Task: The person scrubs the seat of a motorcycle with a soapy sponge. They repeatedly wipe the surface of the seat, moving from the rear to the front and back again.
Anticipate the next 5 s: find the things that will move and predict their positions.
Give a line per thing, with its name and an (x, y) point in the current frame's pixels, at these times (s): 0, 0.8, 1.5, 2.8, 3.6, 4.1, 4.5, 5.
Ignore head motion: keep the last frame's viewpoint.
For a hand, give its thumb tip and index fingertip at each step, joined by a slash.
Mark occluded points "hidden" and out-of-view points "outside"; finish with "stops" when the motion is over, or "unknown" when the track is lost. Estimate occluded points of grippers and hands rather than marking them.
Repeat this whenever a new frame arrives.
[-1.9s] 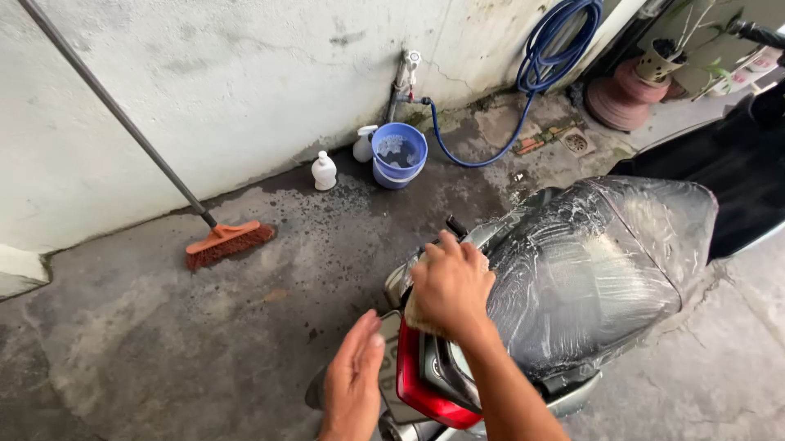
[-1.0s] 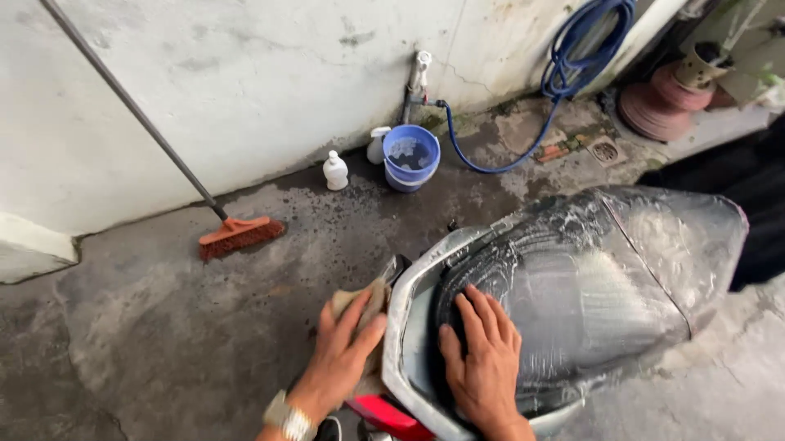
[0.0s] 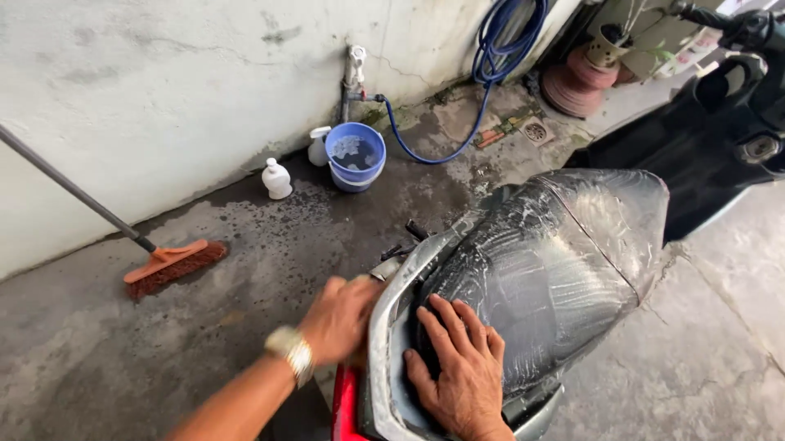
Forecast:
beige soapy sponge cloth: (357, 337) (343, 381) (336, 403) outside (474, 300) (485, 292) (508, 303) (572, 309)
left hand: (384, 302)/(393, 287) (357, 346)/(348, 341) (327, 377)/(338, 391) outside (428, 410)/(377, 423) (417, 411)/(369, 432) (421, 409)/(370, 430) (421, 417)/(368, 439)
right hand: (410, 353)/(422, 310) (418, 375)/(418, 313) (435, 356)/(436, 292) (457, 349)/(444, 298) (456, 337)/(435, 293) (478, 329)/(448, 283) (510, 354)/(479, 318) (593, 352)/(573, 327)

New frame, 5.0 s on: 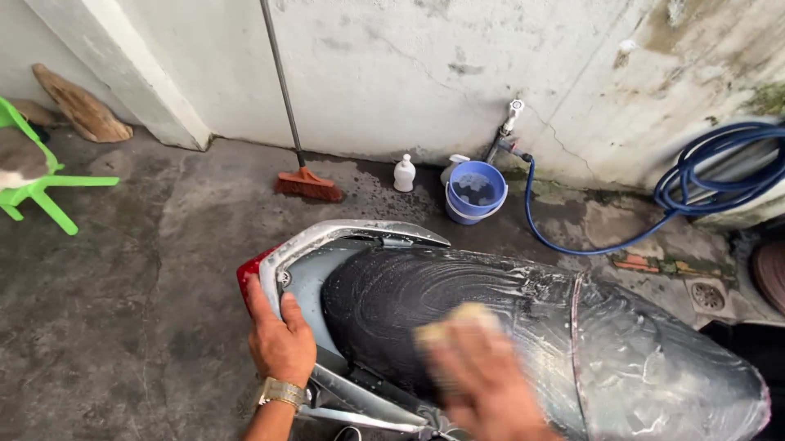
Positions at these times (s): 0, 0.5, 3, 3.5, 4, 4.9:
beige soapy sponge cloth: (459, 343) (411, 347) (544, 421) (609, 418) (537, 345) (384, 287)
right hand: (456, 403)/(436, 342) (403, 391)/(404, 341) (619, 440)/outside (629, 416)/(659, 433) (488, 342)/(529, 306) (357, 321)/(358, 262)

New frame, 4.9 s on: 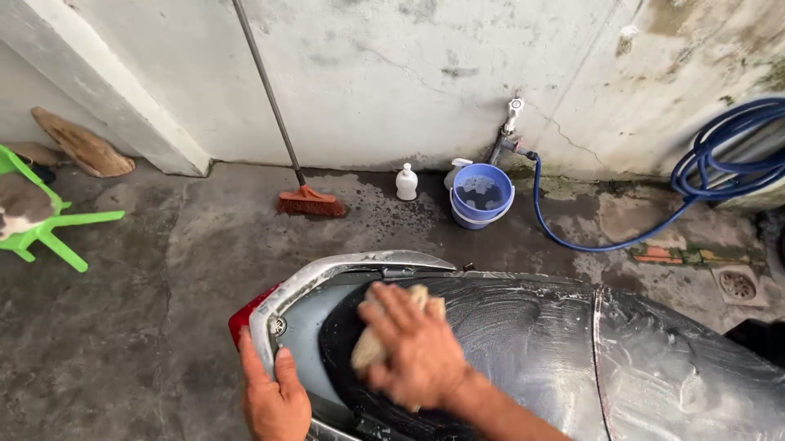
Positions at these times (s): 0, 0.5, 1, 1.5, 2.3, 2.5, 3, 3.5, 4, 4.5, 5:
beige soapy sponge cloth: (392, 331) (402, 259) (397, 343) (381, 353) (405, 325) (401, 342) (409, 308) (411, 314) (405, 311) (423, 358) (368, 329)
left hand: (284, 352)/(243, 330) (290, 353)/(253, 332) (285, 356)/(246, 333) (287, 355)/(250, 333) (289, 356)/(253, 332) (313, 364)/(285, 322) (460, 342)/(444, 275) (449, 378)/(452, 302) (457, 357)/(448, 299) (466, 417)/(467, 361) (426, 331)/(393, 297)
right hand: (366, 371)/(363, 305) (368, 243)/(393, 247) (371, 366)/(375, 304) (355, 398)/(353, 336) (364, 333)/(393, 288) (364, 347)/(398, 294) (503, 338)/(542, 323) (501, 337)/(543, 321) (504, 340)/(542, 323) (506, 343)/(546, 326) (508, 348)/(546, 328)

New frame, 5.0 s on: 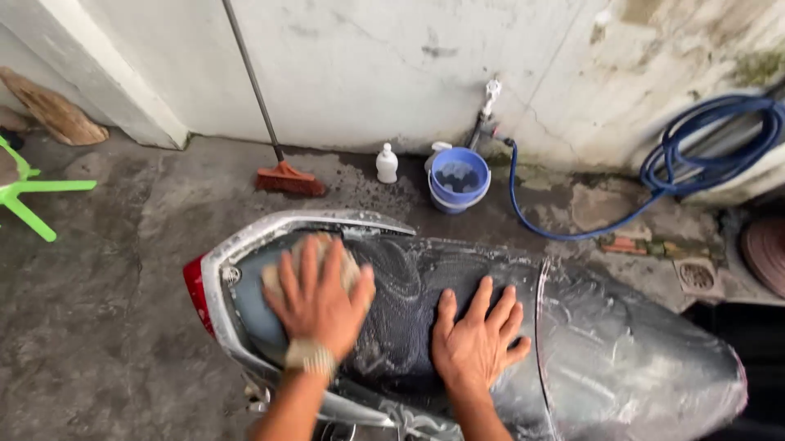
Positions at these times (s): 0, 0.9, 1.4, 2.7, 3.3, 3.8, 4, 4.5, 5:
beige soapy sponge cloth: (312, 272) (353, 309) (467, 303) (468, 255) (527, 271) (563, 292) (553, 274) (597, 286) (712, 329)
left hand: (368, 276)/(338, 243) (400, 346)/(390, 292) (507, 341)/(506, 305) (415, 304)/(364, 291) (432, 298)/(374, 283) (523, 306)/(492, 268) (522, 301)/(499, 266) (522, 307)/(506, 271) (517, 304)/(503, 271)
right hand: (449, 296)/(488, 281) (460, 295)/(495, 278) (590, 351)/(582, 331) (459, 230)/(460, 229) (523, 256)/(523, 236) (549, 295)/(559, 259) (543, 267)/(553, 240) (593, 278)/(586, 252) (725, 292)/(709, 302)

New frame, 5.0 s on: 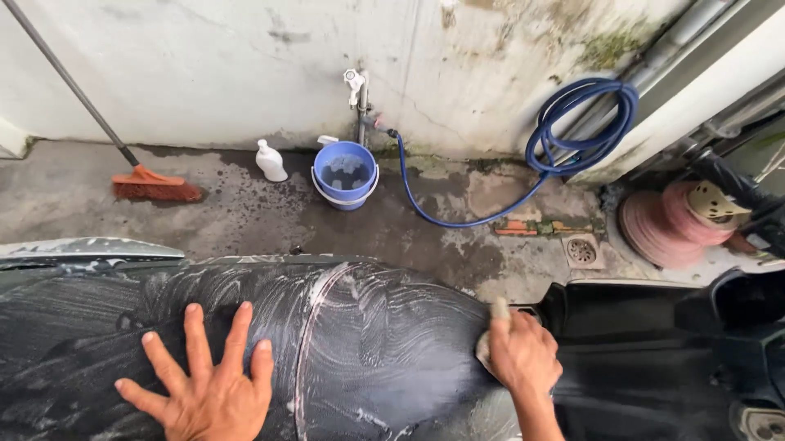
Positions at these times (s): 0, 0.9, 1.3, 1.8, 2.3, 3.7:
beige soapy sponge cloth: (497, 339) (525, 343) (483, 322) (395, 295) (515, 368) (507, 369)
left hand: (266, 344)/(242, 309) (266, 342)/(243, 307) (266, 339)/(245, 307) (271, 351)/(265, 308) (370, 402)/(366, 345) (365, 391)/(355, 335)
right hand: (501, 301)/(504, 308) (520, 302)/(519, 322) (472, 314)/(482, 297) (390, 263)/(389, 267) (518, 360)/(544, 344) (474, 377)/(485, 367)

